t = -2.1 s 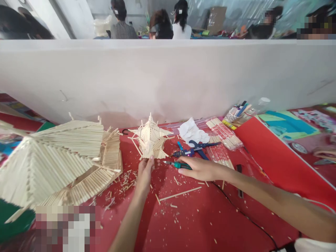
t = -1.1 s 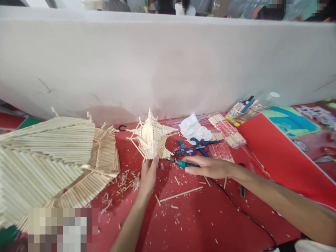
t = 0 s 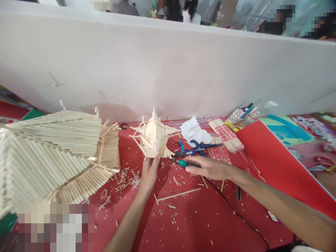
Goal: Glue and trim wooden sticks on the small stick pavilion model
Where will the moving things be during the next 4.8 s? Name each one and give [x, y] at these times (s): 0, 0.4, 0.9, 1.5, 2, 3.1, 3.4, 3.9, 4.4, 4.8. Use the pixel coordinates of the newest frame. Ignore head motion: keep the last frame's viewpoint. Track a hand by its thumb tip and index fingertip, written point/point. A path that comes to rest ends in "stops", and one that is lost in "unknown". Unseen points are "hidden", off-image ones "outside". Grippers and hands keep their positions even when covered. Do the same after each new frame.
green-handled cutters: [182, 163] [183, 163] [182, 163] [180, 163] [180, 162] [177, 171] [176, 170] [178, 169] [181, 174] [173, 176]
left hand: [160, 154]/[161, 163] [160, 154]/[161, 163] [160, 154]/[161, 163] [159, 155]/[160, 163] [159, 154]/[161, 161] [199, 175]/[190, 166] [196, 174]/[189, 169] [190, 176]/[186, 162] [161, 159]/[162, 158] [166, 154]/[165, 157]
right hand: [185, 169]/[179, 164] [185, 169]/[179, 162] [183, 169]/[179, 159] [177, 164]/[185, 171] [177, 163]/[188, 171] [174, 164]/[183, 179] [171, 166]/[183, 181] [174, 166]/[178, 173] [183, 180]/[183, 170] [174, 182]/[175, 168]

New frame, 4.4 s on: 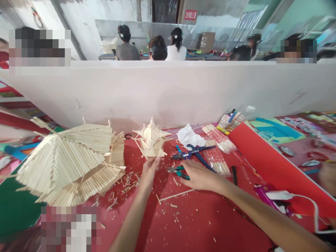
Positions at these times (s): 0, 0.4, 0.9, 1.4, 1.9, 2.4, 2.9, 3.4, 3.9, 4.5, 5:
green-handled cutters: [178, 172] [172, 177] stops
left hand: [160, 157]/[161, 159] [164, 154]/[164, 158] [156, 154]/[158, 162] [160, 153]/[163, 161] [154, 157]/[153, 160] [147, 157]/[147, 159] [147, 157]/[148, 159] [148, 157]/[148, 159] [148, 158]/[148, 160] [138, 153]/[137, 150] [140, 150]/[136, 146]
right hand: [181, 177]/[181, 170] [174, 183]/[175, 170] [166, 158]/[163, 150] [165, 156]/[161, 150] [163, 157]/[161, 149] [160, 158]/[161, 148] [163, 156]/[160, 149] [165, 155]/[160, 148] [163, 156]/[160, 148] [163, 155]/[160, 148] [169, 153]/[165, 146]

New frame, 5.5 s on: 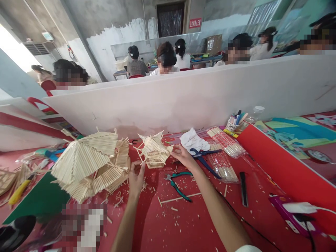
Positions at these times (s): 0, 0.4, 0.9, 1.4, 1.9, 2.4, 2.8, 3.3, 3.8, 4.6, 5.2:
small wooden stick pavilion: [154, 149] [155, 149] [155, 150] [155, 150] [155, 151] [154, 152] [154, 152] [154, 152] [154, 154] [154, 154] [153, 156]
left hand: [144, 164]/[141, 164] [146, 163]/[146, 158] [150, 166]/[149, 161] [149, 168]/[148, 161] [149, 172]/[147, 161] [150, 174]/[149, 164] [150, 175]/[149, 165] [150, 175]/[150, 164] [146, 173]/[148, 165] [142, 171]/[143, 166] [137, 169]/[138, 164]
right hand: [170, 153]/[170, 149] [166, 154]/[166, 161] [165, 154]/[166, 161] [169, 151]/[168, 157] [169, 155]/[170, 156] [169, 153]/[170, 160] [167, 157]/[171, 164] [165, 157]/[168, 162] [165, 163]/[168, 169] [168, 159]/[169, 163] [170, 158]/[171, 161]

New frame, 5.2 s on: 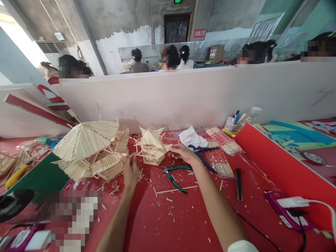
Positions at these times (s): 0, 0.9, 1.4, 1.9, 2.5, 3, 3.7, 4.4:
left hand: [135, 156]/[136, 153] [131, 155]/[133, 151] [132, 155]/[133, 150] [138, 156]/[132, 147] [141, 158]/[137, 148] [147, 161]/[134, 146] unknown
right hand: [168, 148]/[169, 153] [167, 157]/[167, 153] [168, 158]/[167, 153] [166, 160]/[168, 155] [164, 160]/[166, 155] [164, 160]/[165, 155] [166, 162]/[161, 156] [168, 151]/[168, 150]

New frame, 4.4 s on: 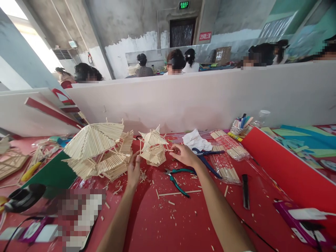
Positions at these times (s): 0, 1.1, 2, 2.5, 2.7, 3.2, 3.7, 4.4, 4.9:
small wooden stick pavilion: [154, 147] [161, 143] stops
left hand: [138, 156]/[140, 151] [147, 149]/[146, 143] [143, 173]/[149, 169] [141, 172]/[144, 171] [138, 169]/[141, 168] [137, 168]/[142, 168] [136, 168]/[141, 167] [137, 169]/[142, 167] [138, 166]/[140, 167]
right hand: [171, 153]/[172, 152] [167, 161]/[171, 158] [175, 159]/[177, 159] [172, 161]/[173, 161] [174, 162]/[175, 162] [174, 164]/[177, 165] [175, 165]/[177, 166] [175, 163]/[177, 164] [170, 159]/[166, 154]

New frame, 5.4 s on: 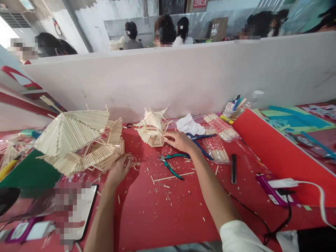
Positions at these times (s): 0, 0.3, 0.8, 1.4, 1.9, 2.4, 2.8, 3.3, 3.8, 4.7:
small wooden stick pavilion: [153, 127] [153, 128] [153, 128] [152, 129] [149, 132] [147, 132] [141, 128] [137, 128] [130, 126] [133, 126]
left hand: [131, 159]/[133, 157] [134, 165]/[141, 159] [142, 154]/[142, 148] [151, 144]/[150, 144] [147, 148]/[147, 146] [146, 147]/[147, 143] [142, 144]/[144, 143] [137, 144]/[137, 143] [134, 142]/[134, 141] [137, 144]/[137, 143]
right hand: [165, 140]/[161, 139] [167, 144]/[161, 139] [179, 147]/[177, 141] [191, 145]/[192, 139] [163, 144]/[159, 139] [176, 137]/[172, 137] [184, 132]/[181, 132] [182, 134]/[179, 133] [186, 132]/[182, 131] [156, 123]/[157, 125]

